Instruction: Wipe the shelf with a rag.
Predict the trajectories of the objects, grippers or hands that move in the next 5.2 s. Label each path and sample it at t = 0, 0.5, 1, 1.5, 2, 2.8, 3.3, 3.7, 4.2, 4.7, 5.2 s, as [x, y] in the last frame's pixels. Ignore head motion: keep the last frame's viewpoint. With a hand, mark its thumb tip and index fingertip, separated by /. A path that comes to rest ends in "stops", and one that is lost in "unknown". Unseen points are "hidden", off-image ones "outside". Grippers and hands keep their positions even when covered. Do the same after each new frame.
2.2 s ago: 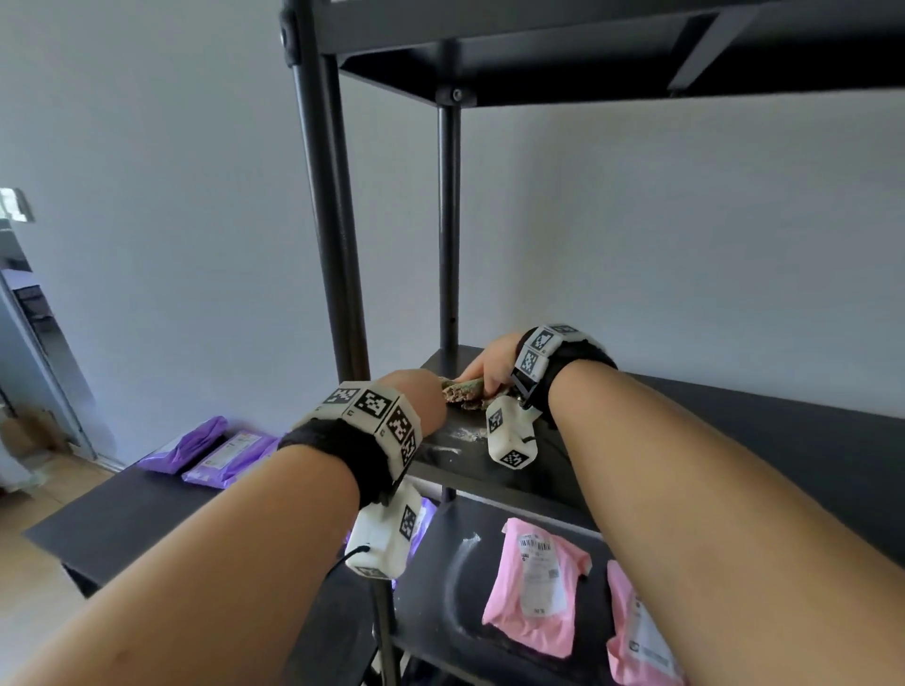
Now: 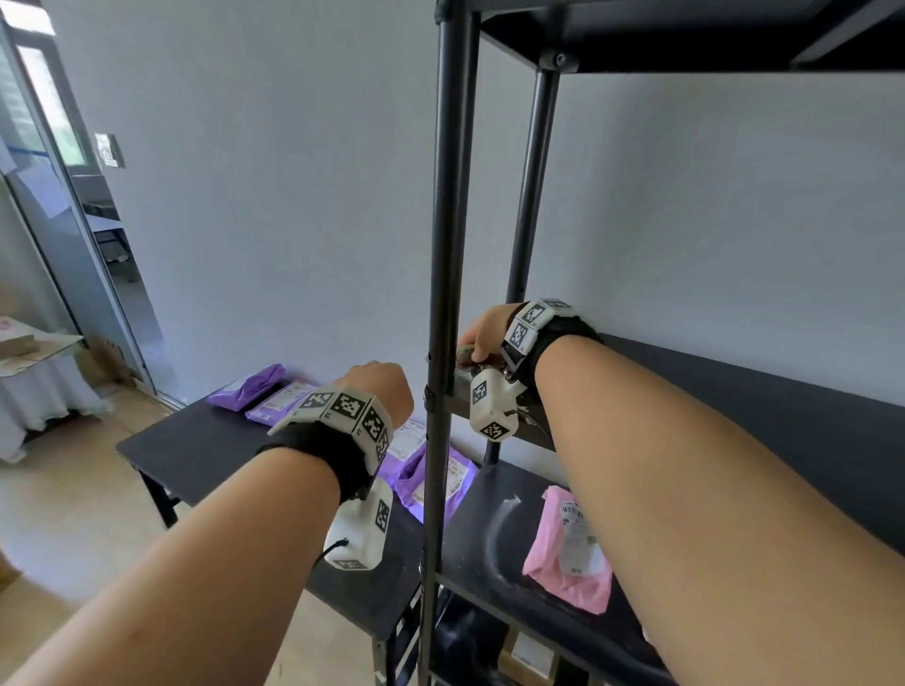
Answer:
olive green rag: [465, 359] [476, 376] [519, 377] [487, 399] [520, 376] [468, 375] [475, 415] [491, 378] [492, 416] [648, 474] [587, 450]
left hand: [378, 393]/[392, 385] [384, 406]/[399, 404] [403, 409]/[411, 416] [405, 408]/[410, 420] [393, 404]/[406, 402] [380, 420]/[398, 410] [392, 421]/[406, 410] [386, 417]/[400, 407] [401, 435]/[415, 424] [442, 459]/[449, 471] [479, 444]/[490, 441]
right hand: [475, 358]/[464, 351] [491, 391]/[486, 380] [540, 394]/[540, 380] [511, 413]/[526, 407] [501, 392]/[520, 377] [469, 369]/[485, 380] [477, 419]/[481, 420] [492, 372]/[517, 389] [516, 423]/[513, 421] [675, 469]/[670, 482] [629, 462]/[596, 436]

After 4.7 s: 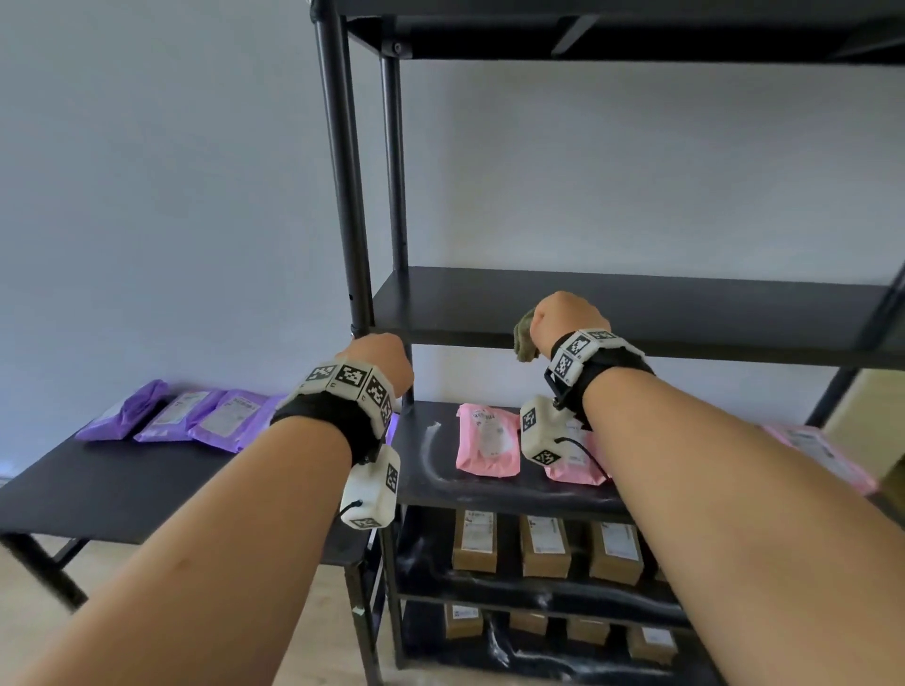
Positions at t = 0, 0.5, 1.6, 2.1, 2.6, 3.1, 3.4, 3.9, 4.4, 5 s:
olive green rag: [525, 337] [473, 338] [734, 349] [769, 356] [861, 360] outside outside [824, 357] [632, 346] [470, 342]
left hand: [385, 366]/[393, 374] [411, 346]/[416, 347] [664, 343]/[652, 330] [725, 336]/[723, 319] [808, 332]/[804, 318] [903, 331]/[887, 325] outside/[885, 318] [784, 321]/[771, 315] [560, 347]/[556, 340] [395, 367]/[398, 357]
right hand: [539, 327]/[538, 337] [512, 332]/[488, 324] [815, 347]/[791, 339] [844, 343]/[821, 342] outside outside outside outside/[895, 347] [692, 335]/[671, 334] [499, 339]/[486, 324]

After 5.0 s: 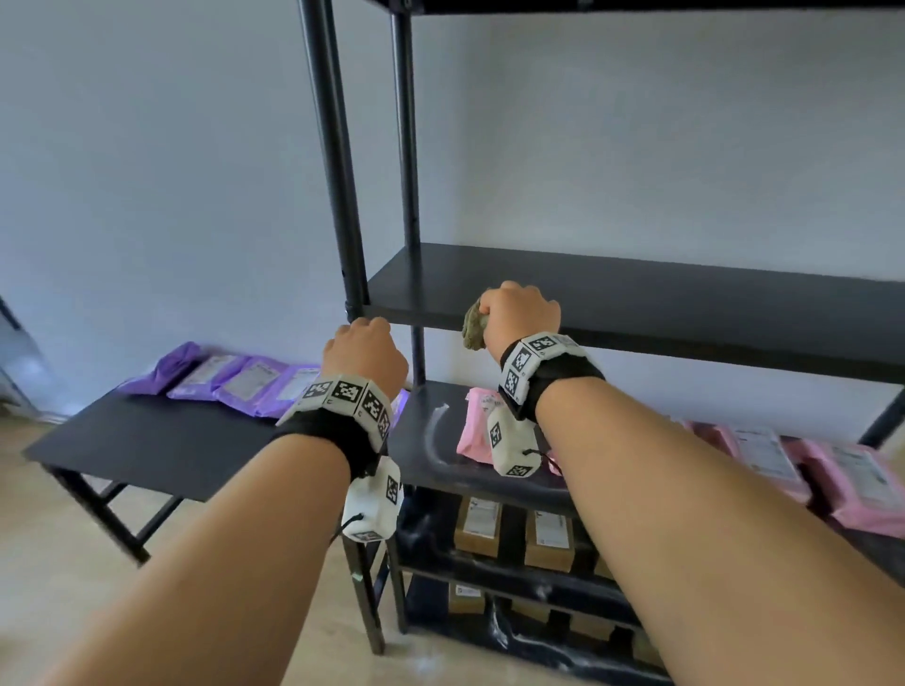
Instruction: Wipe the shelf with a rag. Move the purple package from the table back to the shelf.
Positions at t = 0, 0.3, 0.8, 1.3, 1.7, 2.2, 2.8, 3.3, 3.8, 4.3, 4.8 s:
olive green rag: [474, 325] [406, 321] [387, 259] [386, 269] [428, 288] stops
purple package with red-marked label: [400, 406] [400, 406] [400, 406] [400, 406] [400, 406] [400, 406] [400, 406] [373, 425] [336, 461] [314, 507] [417, 561]
left hand: [375, 348]/[383, 338] [344, 337]/[346, 320] [325, 327]/[330, 308] [273, 326]/[284, 308] [195, 360]/[215, 343] [224, 413]/[239, 401] [308, 406]/[322, 401] [316, 407]/[332, 402] [304, 464]/[299, 467] [276, 499]/[275, 505] [372, 527]/[371, 533]
right hand: [491, 326]/[481, 309] [419, 314]/[409, 301] [402, 250]/[408, 263] [389, 261]/[378, 249] [297, 330]/[288, 324] [313, 424]/[314, 412] [355, 426]/[365, 423] [349, 454]/[364, 436] [324, 489]/[327, 486] [330, 537]/[350, 535] [411, 633]/[425, 639]

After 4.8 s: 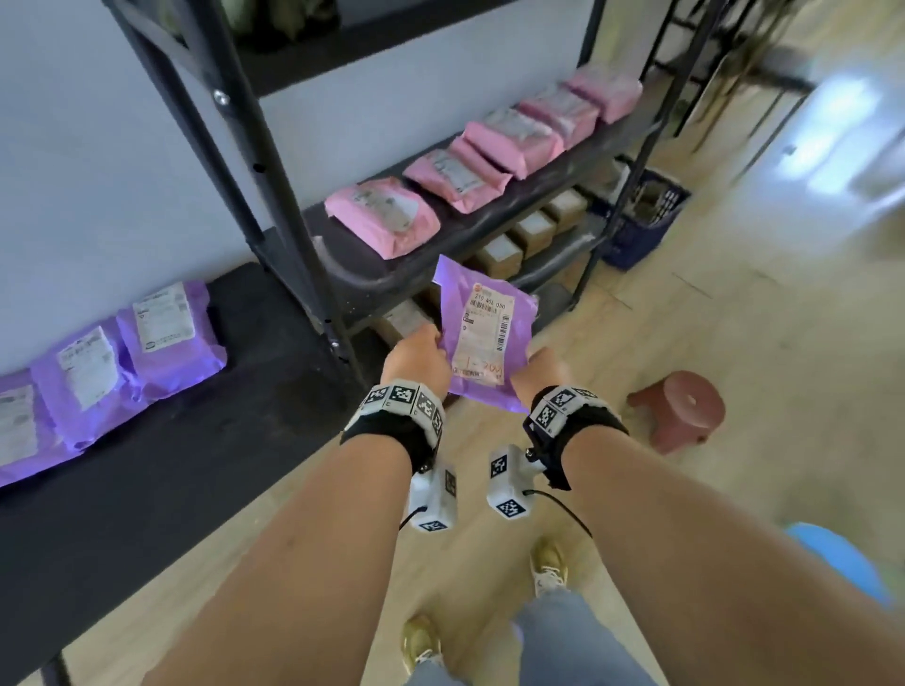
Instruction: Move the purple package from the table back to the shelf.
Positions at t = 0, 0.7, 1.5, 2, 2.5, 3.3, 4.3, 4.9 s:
purple package with red-marked label: [484, 334] [712, 46] outside outside outside stops
thick purple package with white label: [171, 334] [171, 334] [171, 334] [171, 334] [171, 334] [171, 334] [171, 334] [191, 343]
left hand: [437, 343]/[440, 349] [706, 32]/[714, 43] outside outside outside [314, 205]/[274, 191] [128, 411]/[127, 406] [139, 370]/[145, 375]
right hand: [527, 371]/[530, 369] [765, 84]/[750, 79] outside outside outside [389, 126]/[341, 125] [195, 345]/[178, 334] [190, 363]/[204, 361]

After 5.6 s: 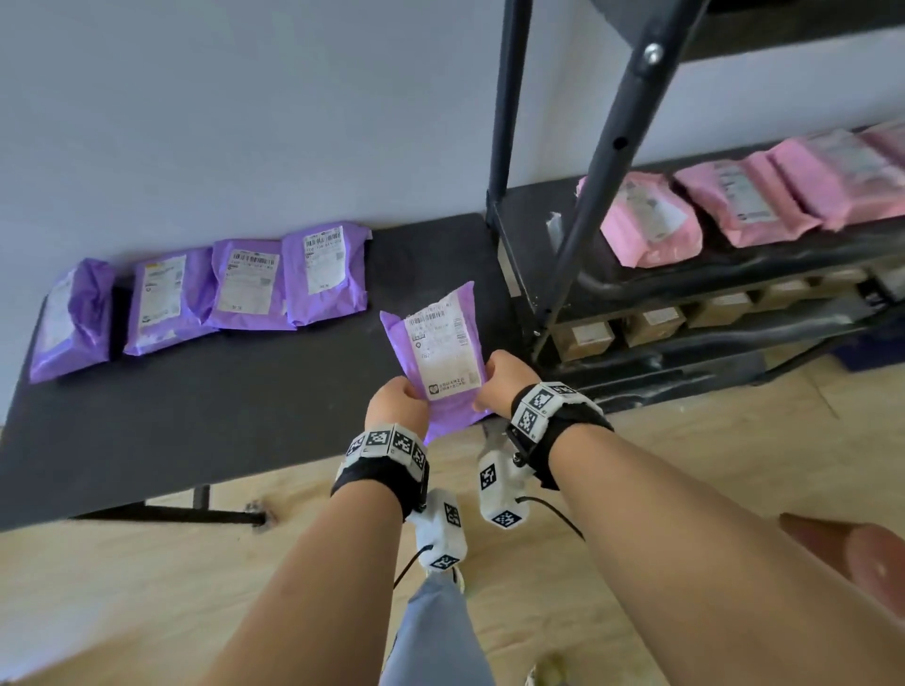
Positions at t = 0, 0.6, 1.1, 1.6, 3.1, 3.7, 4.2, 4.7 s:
thick purple package with white label: [440, 356] [781, 359] outside outside outside stops
left hand: [414, 407]/[418, 405] [772, 410]/[770, 417] outside outside outside [590, 304]/[552, 242] [356, 361]/[343, 334] [302, 332]/[298, 316]
right hand: [477, 403]/[484, 378] [816, 446]/[830, 421] outside outside outside [728, 235]/[677, 193] [417, 287]/[396, 268] [359, 275]/[366, 266]

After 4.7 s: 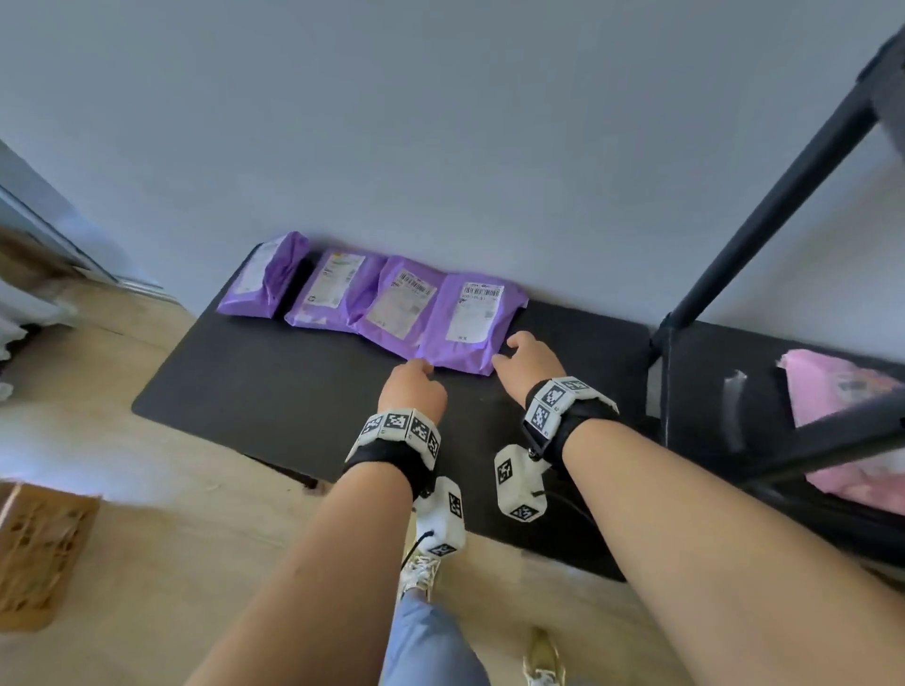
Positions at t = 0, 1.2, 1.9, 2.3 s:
purple package with barcode label: [472, 320] [492, 400] outside outside
left hand: [426, 386]/[428, 365] [451, 427]/[449, 419] outside outside
right hand: [501, 354]/[511, 345] [530, 444]/[524, 448] outside unknown

